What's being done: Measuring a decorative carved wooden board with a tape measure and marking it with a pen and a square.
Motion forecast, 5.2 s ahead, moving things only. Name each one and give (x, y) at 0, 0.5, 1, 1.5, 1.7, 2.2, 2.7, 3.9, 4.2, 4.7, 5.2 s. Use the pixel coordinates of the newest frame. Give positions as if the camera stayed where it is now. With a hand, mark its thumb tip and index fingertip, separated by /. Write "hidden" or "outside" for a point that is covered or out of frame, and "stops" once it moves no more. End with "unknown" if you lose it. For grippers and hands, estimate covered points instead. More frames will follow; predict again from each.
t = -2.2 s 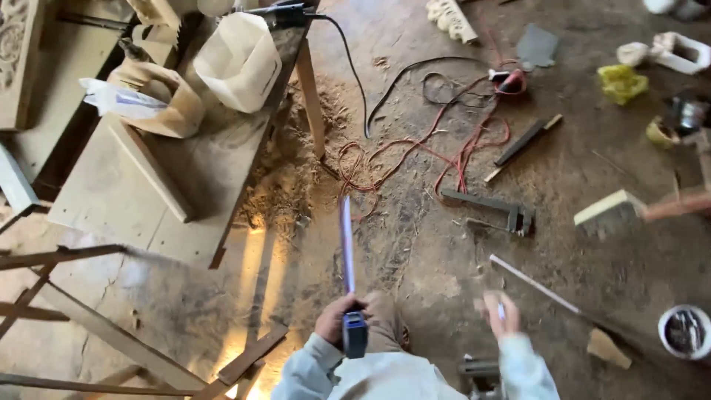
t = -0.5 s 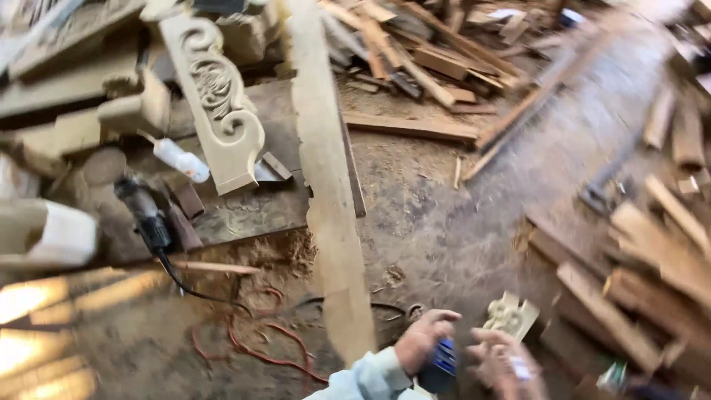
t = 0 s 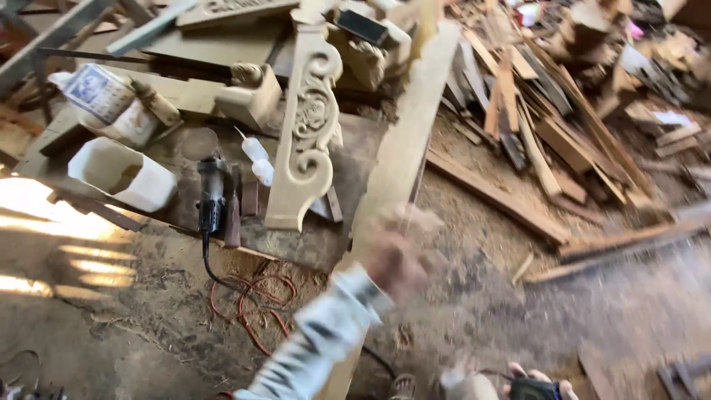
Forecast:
blue and black tape measure: (533, 390) (531, 235) (530, 137) (493, 61) (495, 45) (473, 58) (426, 108) (353, 311) (361, 308) (363, 295) (361, 291)
white and blue pen: (503, 376) (532, 231) (553, 121) (509, 42) (511, 25) (488, 39) (437, 102) hidden hidden hidden hidden
rose-carved wooden board: (309, 122) (313, 113) (313, 111) (407, 159) (415, 167) (405, 155) (405, 165) stops
left hand: (402, 240)/(409, 227) (352, 116)/(306, 91) (346, 108)/(312, 74) (436, 146)/(402, 118) (444, 149)/(411, 126) (435, 133)/(412, 107) (439, 98)/(407, 90) (347, 265)/(357, 271) (351, 255)/(356, 268) (354, 246)/(355, 267) (355, 241)/(355, 264)

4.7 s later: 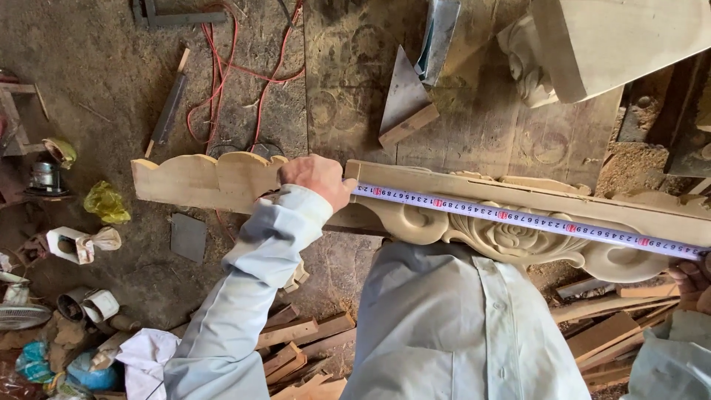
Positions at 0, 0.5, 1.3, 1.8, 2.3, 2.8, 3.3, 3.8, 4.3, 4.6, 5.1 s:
blue and black tape measure: (320, 184) (324, 182) (320, 180) (318, 179) (318, 178) (328, 181) (373, 183) (391, 178) (427, 176) (334, 183) (323, 185)
white and blue pen: hidden hidden hidden hidden hidden hidden outside outside outside (675, 295) hidden
left hand: (354, 180)/(328, 186) (360, 180)/(332, 186) (356, 178)/(329, 185) (357, 178)/(327, 189) (356, 178)/(330, 192) (361, 178)/(333, 176) (365, 179)/(335, 187) (325, 179)/(305, 190) (336, 182)/(318, 178) (368, 180)/(339, 189) (364, 182)/(339, 188)
right hand: (703, 249)/(697, 241) (704, 249)/(688, 253) (700, 248)/(690, 254) (703, 249)/(689, 248) (700, 252)/(699, 254) (707, 250)/(706, 256) outside outside (710, 263)/(710, 261) (665, 264)/(652, 269) (676, 259)/(677, 262)

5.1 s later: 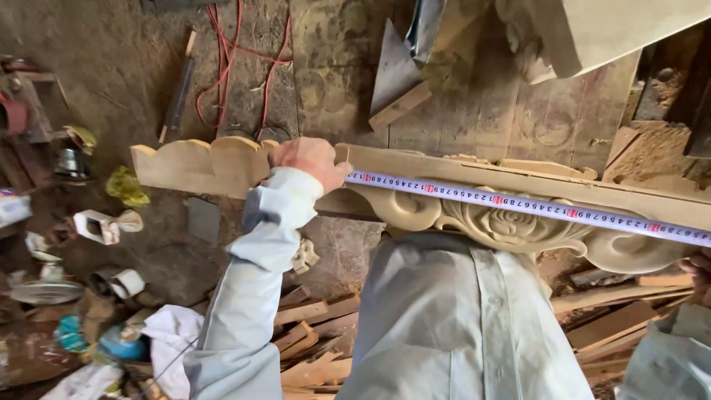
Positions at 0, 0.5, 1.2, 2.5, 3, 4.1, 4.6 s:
left hand: (350, 164)/(326, 171) (345, 163)/(328, 165) (333, 162)/(324, 169) (335, 159)/(321, 165) (337, 160)/(323, 166) (342, 162)/(325, 170) (345, 162)/(327, 170)
right hand: (706, 251)/(707, 254) outside outside stops

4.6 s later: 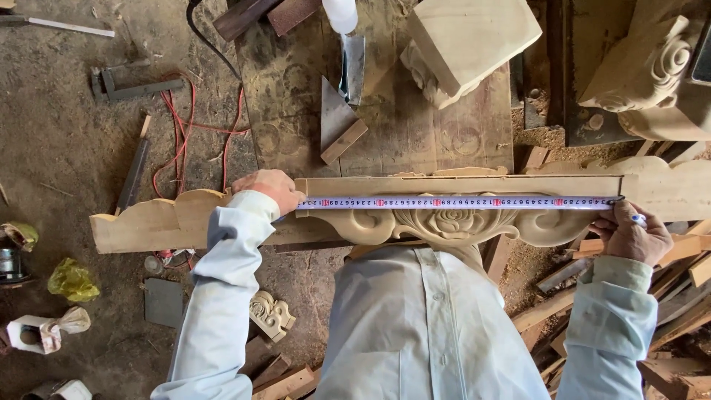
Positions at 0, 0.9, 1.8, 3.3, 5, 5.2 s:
blue and black tape measure: (277, 200) (287, 207) (370, 189) (249, 215) (274, 201) (294, 197)
white and blue pen: (638, 219) (629, 221) (636, 232) outside hidden (640, 222)
left hand: (305, 195)/(290, 206) (307, 195)/(293, 205) (281, 196)/(272, 209) (279, 198)/(261, 206) (289, 196)/(287, 201) (287, 197)/(288, 198)
right hand: (618, 198)/(619, 202) (619, 201)/(619, 202) (622, 216)/(626, 202) (690, 205)/(684, 198) unknown

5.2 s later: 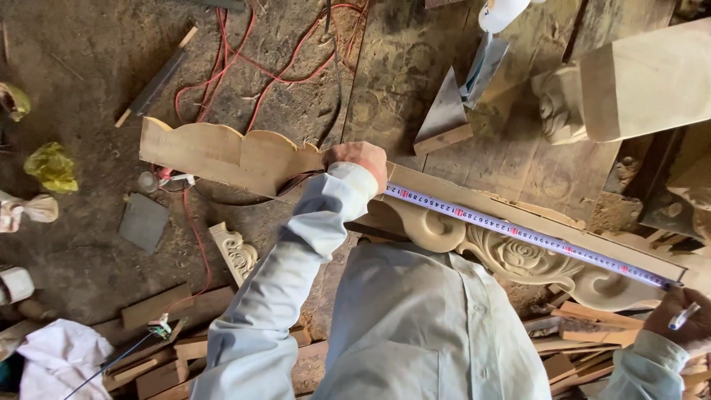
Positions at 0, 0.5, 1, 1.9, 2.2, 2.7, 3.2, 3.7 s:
blue and black tape measure: (358, 173) (359, 176) (358, 176) (351, 176) (349, 175) (362, 176) (479, 207) (513, 222)
white and blue pen: (682, 317) (686, 319) (684, 319) (677, 321) (675, 324) (651, 326) outside outside
left hand: (372, 175)/(368, 175) (374, 180)/(371, 178) (373, 177)/(368, 178) (378, 178)/(368, 180) (378, 177)/(367, 180) (391, 176)/(366, 178) (366, 179)/(357, 177) (388, 195)/(376, 196)
right hand: (676, 288)/(681, 287) (680, 291)/(681, 288) (678, 294)/(681, 291) (674, 294)/(675, 291) (674, 292)/(673, 294) (689, 328)/(679, 306) (707, 307)/outside outside

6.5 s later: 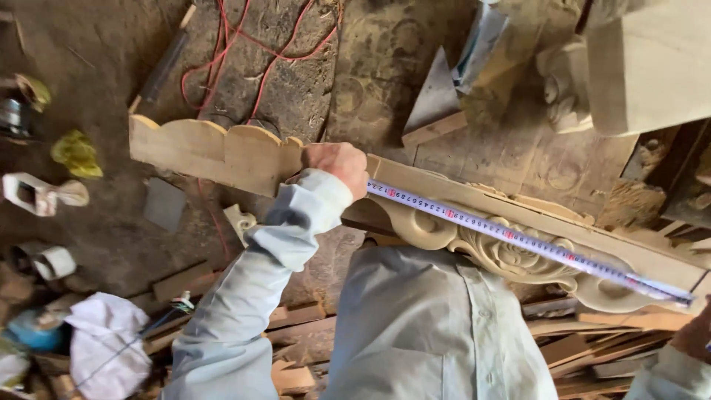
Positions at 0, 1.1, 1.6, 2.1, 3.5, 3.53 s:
white and blue pen: hidden (518, 236) (493, 238) (421, 193) stops

